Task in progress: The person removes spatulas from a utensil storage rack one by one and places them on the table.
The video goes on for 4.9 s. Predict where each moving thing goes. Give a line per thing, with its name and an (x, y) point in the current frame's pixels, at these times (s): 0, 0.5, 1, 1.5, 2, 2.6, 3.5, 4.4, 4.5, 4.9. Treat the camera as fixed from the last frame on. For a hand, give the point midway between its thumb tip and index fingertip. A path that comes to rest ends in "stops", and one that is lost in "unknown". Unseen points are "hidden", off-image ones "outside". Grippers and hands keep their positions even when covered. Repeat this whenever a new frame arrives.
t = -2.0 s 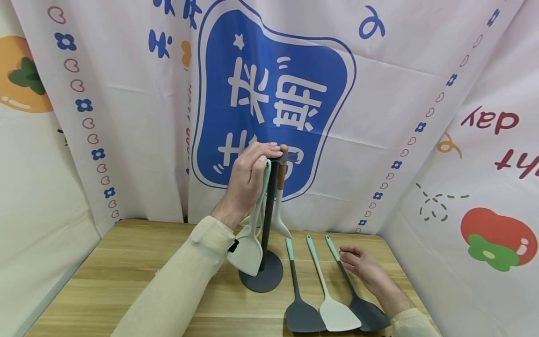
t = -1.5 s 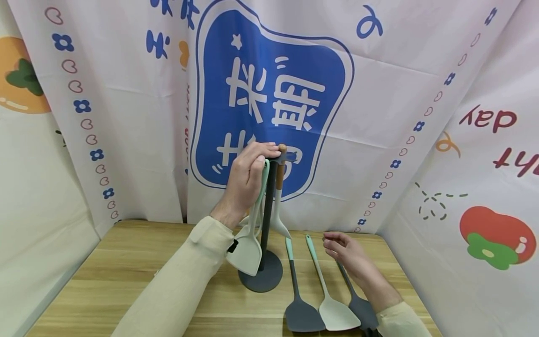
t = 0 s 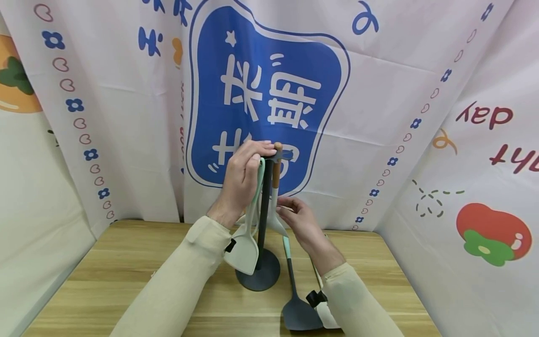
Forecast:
white spatula with wooden handle: (275, 199) (274, 199) (276, 199) (282, 197) (288, 200) (299, 207) (326, 209) (350, 219) (352, 221) (358, 227)
right hand: (270, 205) (263, 200) (265, 199) (272, 199) (277, 202) (289, 206) (316, 205) (339, 211) (341, 212) (347, 219)

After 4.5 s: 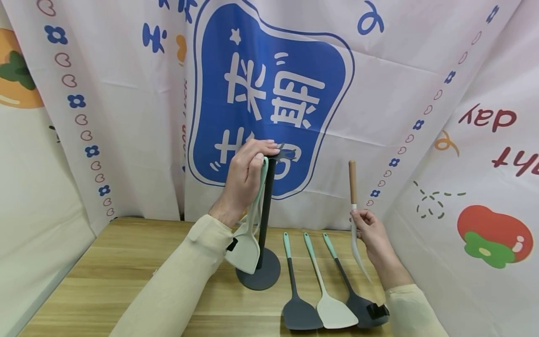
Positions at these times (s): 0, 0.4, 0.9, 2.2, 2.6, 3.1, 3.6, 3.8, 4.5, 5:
white spatula with wooden handle: (354, 221) (360, 227) (367, 238) (368, 260) (365, 264) (364, 268) (363, 271) stops
right hand: (343, 213) (348, 219) (355, 227) (354, 247) (351, 253) (352, 260) (353, 265) (352, 267) (353, 256) (340, 240)

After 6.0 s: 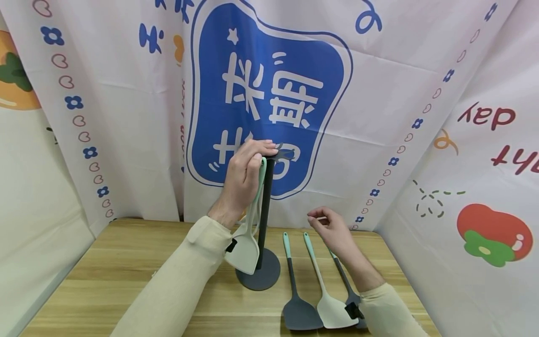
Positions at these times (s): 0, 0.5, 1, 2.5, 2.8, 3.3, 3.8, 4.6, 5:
cream spatula with mint handle: (253, 213) (253, 213) (253, 213) (264, 222) (265, 223) (266, 223) (275, 224) (308, 218) (323, 218)
right hand: (301, 218) (285, 216) (264, 218) (255, 219) (256, 219) (258, 220) (268, 221) (300, 216) (316, 214)

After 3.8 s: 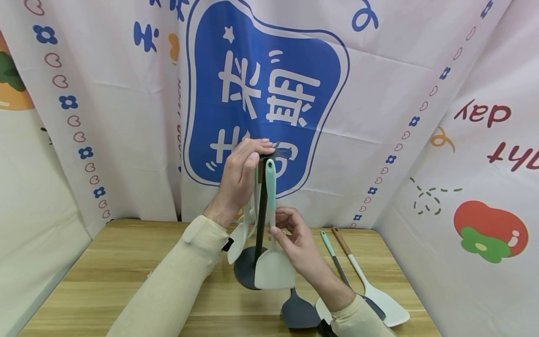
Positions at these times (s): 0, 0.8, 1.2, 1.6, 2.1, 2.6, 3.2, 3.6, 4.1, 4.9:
cream spatula with mint handle: (273, 223) (306, 217) (320, 217) (338, 215) (358, 216) (373, 215) (382, 220) (385, 227) (384, 236) (380, 248)
right hand: (265, 220) (298, 215) (313, 213) (330, 211) (350, 210) (365, 210) (375, 213) (377, 219) (375, 227) (371, 236)

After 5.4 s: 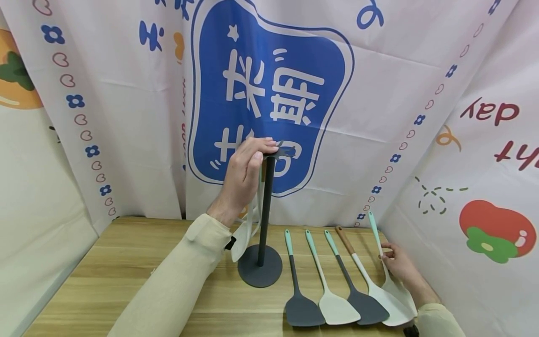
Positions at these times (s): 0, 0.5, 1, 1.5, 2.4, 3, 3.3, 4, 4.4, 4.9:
right hand: (372, 249) (371, 259) (374, 265) (372, 248) (347, 222) (327, 208) (316, 203) (282, 197) (265, 197) (256, 202)

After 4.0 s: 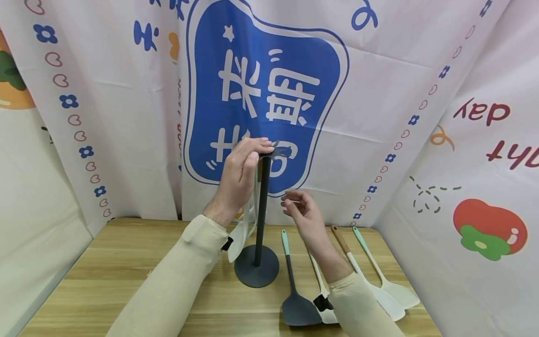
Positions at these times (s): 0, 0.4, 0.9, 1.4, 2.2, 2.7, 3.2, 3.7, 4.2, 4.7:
left hand: (257, 150) (257, 151) (258, 151) (258, 151) (233, 172) (234, 190) (238, 200) (238, 203) (235, 203) (228, 205)
right hand: (279, 197) (262, 197) (252, 202) (251, 204) (251, 204) (254, 201) stops

